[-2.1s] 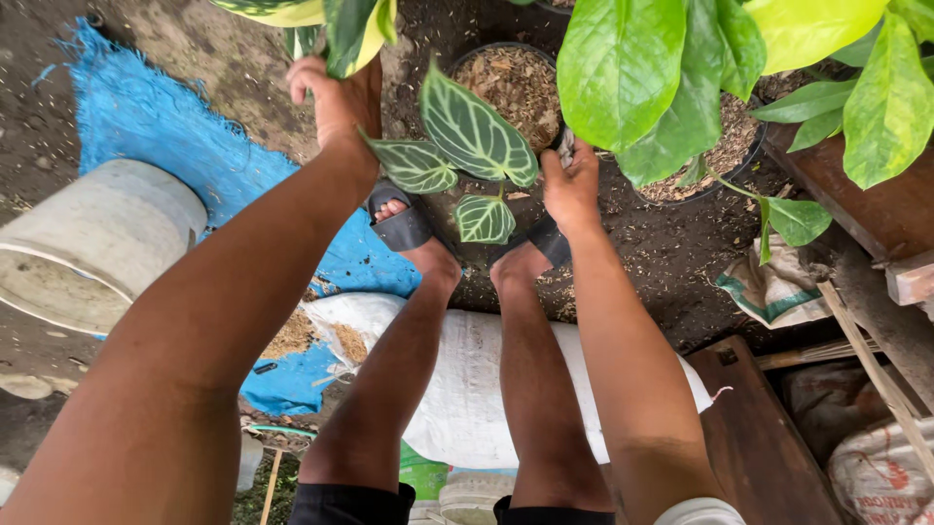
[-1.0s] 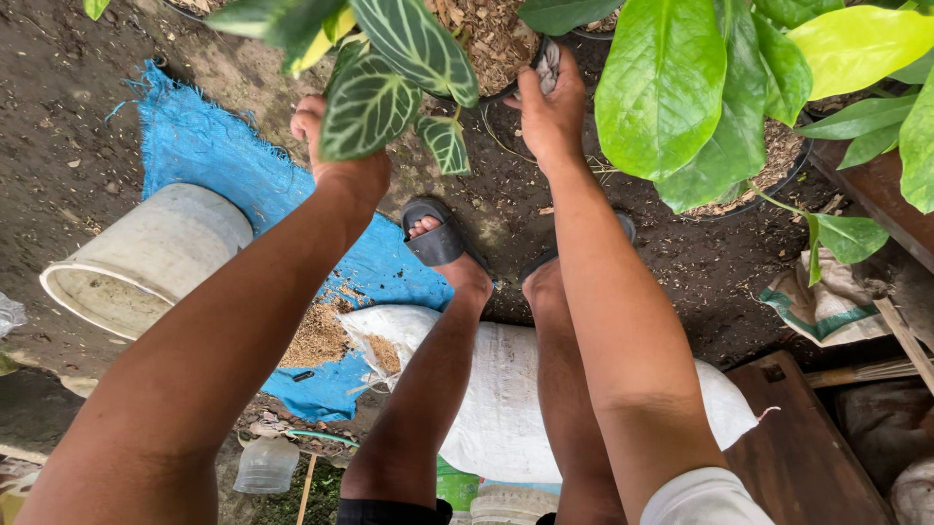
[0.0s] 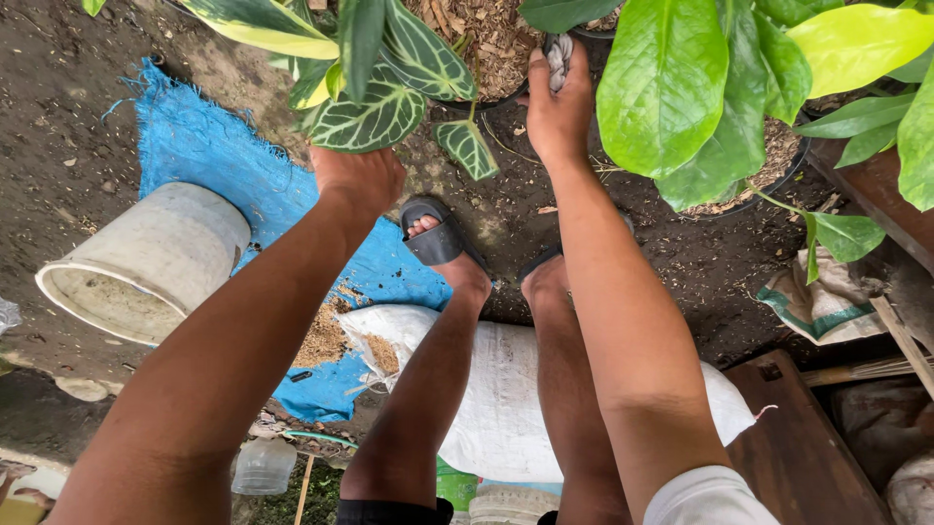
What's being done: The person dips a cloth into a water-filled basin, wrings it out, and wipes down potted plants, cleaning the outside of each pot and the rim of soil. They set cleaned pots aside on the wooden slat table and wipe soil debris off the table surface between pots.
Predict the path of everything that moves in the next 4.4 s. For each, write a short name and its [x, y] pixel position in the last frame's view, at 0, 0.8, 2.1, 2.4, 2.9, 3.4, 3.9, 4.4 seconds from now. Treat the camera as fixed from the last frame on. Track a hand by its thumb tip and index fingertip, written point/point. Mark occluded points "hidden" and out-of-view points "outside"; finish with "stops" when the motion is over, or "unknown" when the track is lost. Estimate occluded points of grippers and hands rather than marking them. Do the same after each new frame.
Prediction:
small grey-white cloth: [558, 58] [572, 163] outside outside outside outside outside outside
left hand: [423, 139]/[392, 90] [490, 227]/[460, 179] outside outside unknown
right hand: outside [592, 53]/[565, 62] outside outside outside outside outside outside

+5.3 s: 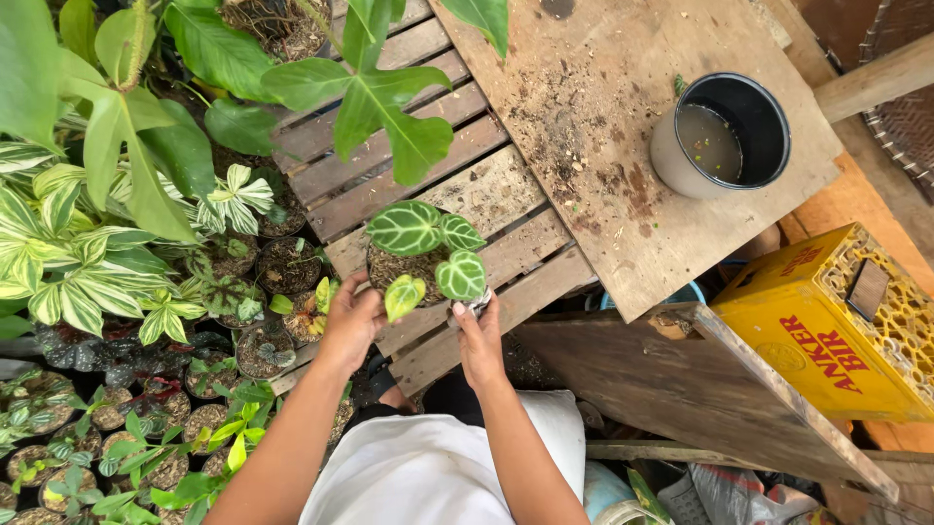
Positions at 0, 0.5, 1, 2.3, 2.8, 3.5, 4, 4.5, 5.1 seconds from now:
small grey-white cloth: [473, 306] hidden hidden [594, 254] [649, 223] [635, 252] [657, 249] [646, 264] [674, 270]
black pot with veined anthurium and one yellow leaf: [409, 273] [486, 262] [545, 253] [566, 188] [575, 217] [589, 205] [597, 234] stops
left hand: [380, 293]/[376, 272] [463, 301]/[448, 281] [538, 334]/[491, 207] [583, 260]/[544, 175] [572, 292]/[554, 191] [607, 275]/[570, 190] [585, 297]/[574, 207] [609, 290]/[594, 208] [596, 291]/[576, 208]
right hand: [459, 307]/[478, 282] [535, 290]/[536, 262] [610, 260]/[578, 248] [576, 275]/[619, 240] [650, 230]/[660, 194] [630, 261]/[653, 227] [653, 251]/[651, 226] [638, 267]/[643, 243] [673, 270]/[687, 239]

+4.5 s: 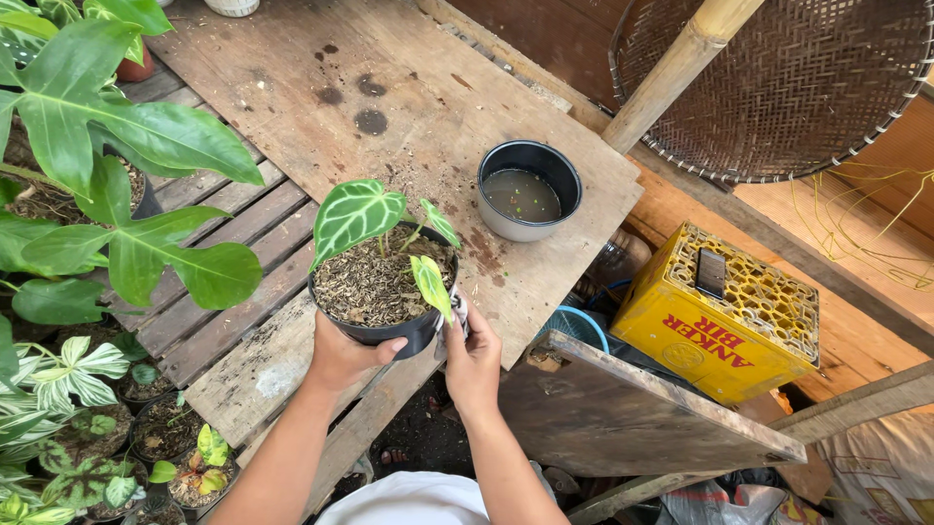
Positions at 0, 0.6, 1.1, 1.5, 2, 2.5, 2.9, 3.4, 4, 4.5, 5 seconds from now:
small grey-white cloth: [455, 311] [469, 308] [469, 308] [449, 332] [449, 305] [428, 340] [406, 363] [471, 282] hidden hidden [483, 219]
black pot with veined anthurium and one yellow leaf: [379, 289] [393, 293] [394, 301] [384, 288] [363, 316] [360, 293] [345, 297] [364, 285] [378, 224] [406, 226] [432, 192]
left hand: [401, 344]/[376, 277] [405, 349]/[375, 282] [402, 362]/[379, 284] [413, 341]/[377, 281] [363, 380]/[349, 302] [321, 352]/[317, 270] [363, 371]/[333, 298] [375, 350]/[362, 279] [399, 270]/[369, 229] [401, 281]/[395, 227] [413, 225]/[388, 191]
right hand: [447, 316]/[448, 293] [466, 309]/[472, 279] [460, 308]/[454, 289] [446, 330]/[461, 294] [440, 308]/[430, 290] [427, 320]/[418, 321] [400, 346]/[406, 325] [458, 277]/[450, 257] [448, 234]/[453, 204] [470, 218]/[457, 207] [490, 187]/[487, 167]

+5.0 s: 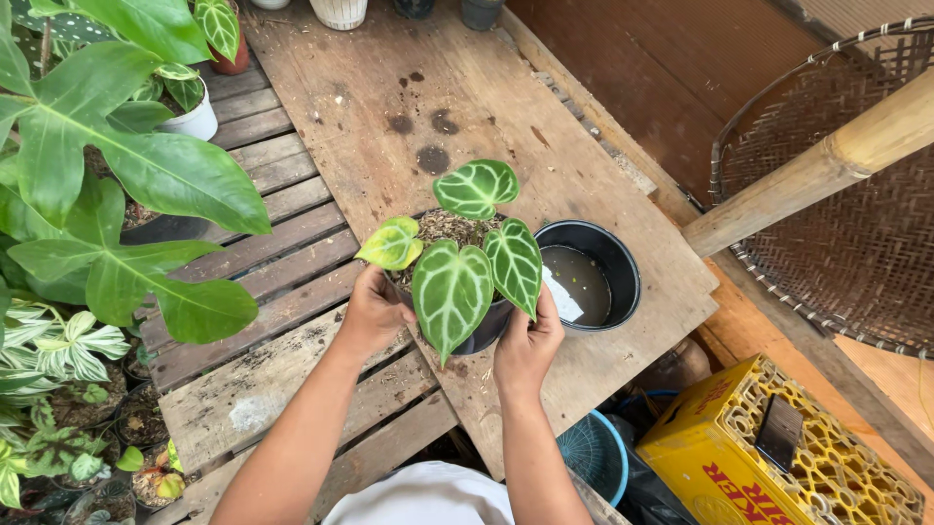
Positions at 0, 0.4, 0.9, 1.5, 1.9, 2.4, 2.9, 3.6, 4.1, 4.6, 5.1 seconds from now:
small grey-white cloth: [501, 328] [505, 244] [469, 228] [521, 202] [524, 197] [476, 216] [512, 191] [530, 207] [501, 184] [482, 227] [456, 265]
black pot with veined anthurium and one yellow leaf: [455, 277] [446, 234] [422, 188] [449, 219] [457, 214] [435, 197] [445, 223] [454, 212] [430, 225] [415, 211] [402, 222]
left hand: [423, 308]/[414, 255] [449, 286]/[416, 215] [455, 212]/[400, 171] [439, 255]/[437, 219] [454, 257]/[430, 201] [456, 238]/[426, 191] [437, 265]/[420, 204] [417, 247]/[405, 189] [417, 275]/[409, 198] [426, 264]/[393, 192] [427, 277]/[370, 215]
right hand: [519, 294]/[522, 269] [503, 248]/[509, 226] [459, 241]/[480, 209] [517, 199]/[517, 177] [522, 196]/[522, 174] [467, 230]/[488, 190] [517, 193]/[506, 175] [525, 209]/[537, 181] [503, 197]/[494, 174] [478, 224]/[470, 206] [474, 237]/[449, 243]

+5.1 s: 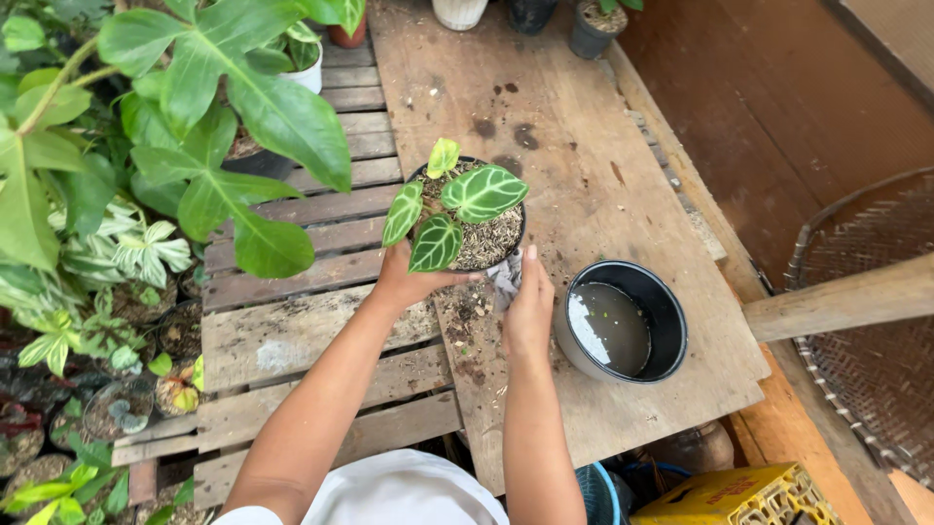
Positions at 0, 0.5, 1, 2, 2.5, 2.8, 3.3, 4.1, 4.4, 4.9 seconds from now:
small grey-white cloth: [506, 277] [465, 281] [350, 324] [61, 507] outside outside outside outside outside outside
black pot with veined anthurium and one yellow leaf: [467, 222] [418, 255] [304, 329] outside outside outside outside outside outside outside
left hand: [475, 281]/[438, 207] [384, 299]/[371, 239] [242, 367]/[262, 356] outside outside outside outside outside outside outside
right hand: [532, 255]/[506, 255] [467, 251]/[453, 254] [336, 308]/[327, 312] outside/[25, 515] outside outside outside outside outside outside

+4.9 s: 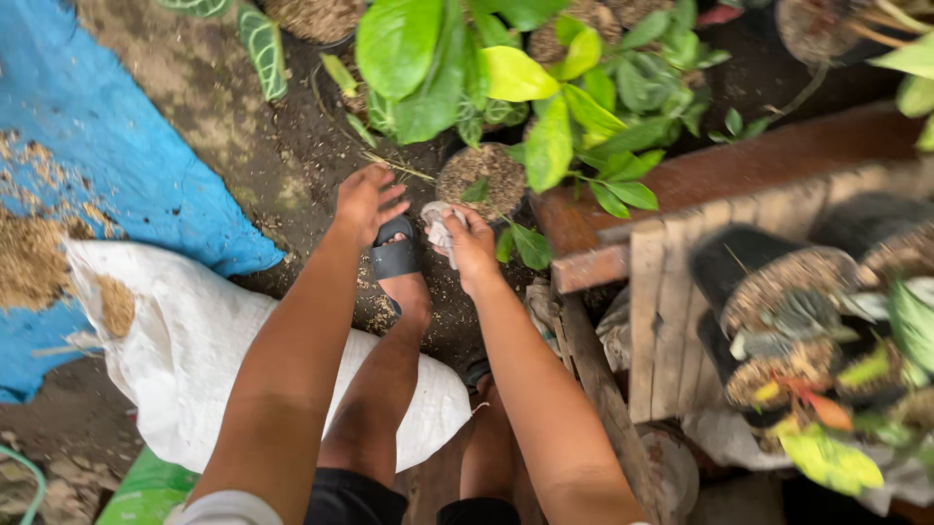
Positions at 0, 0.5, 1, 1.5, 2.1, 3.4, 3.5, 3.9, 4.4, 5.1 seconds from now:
small grey-white cloth: [442, 227] [550, 386] outside outside outside outside outside outside outside outside
left hand: [410, 105]/[415, 108] [479, 306]/[500, 317] outside outside outside outside outside outside outside outside
right hand: [423, 161]/[422, 157] [566, 335]/[551, 307] outside outside outside outside outside outside outside outside

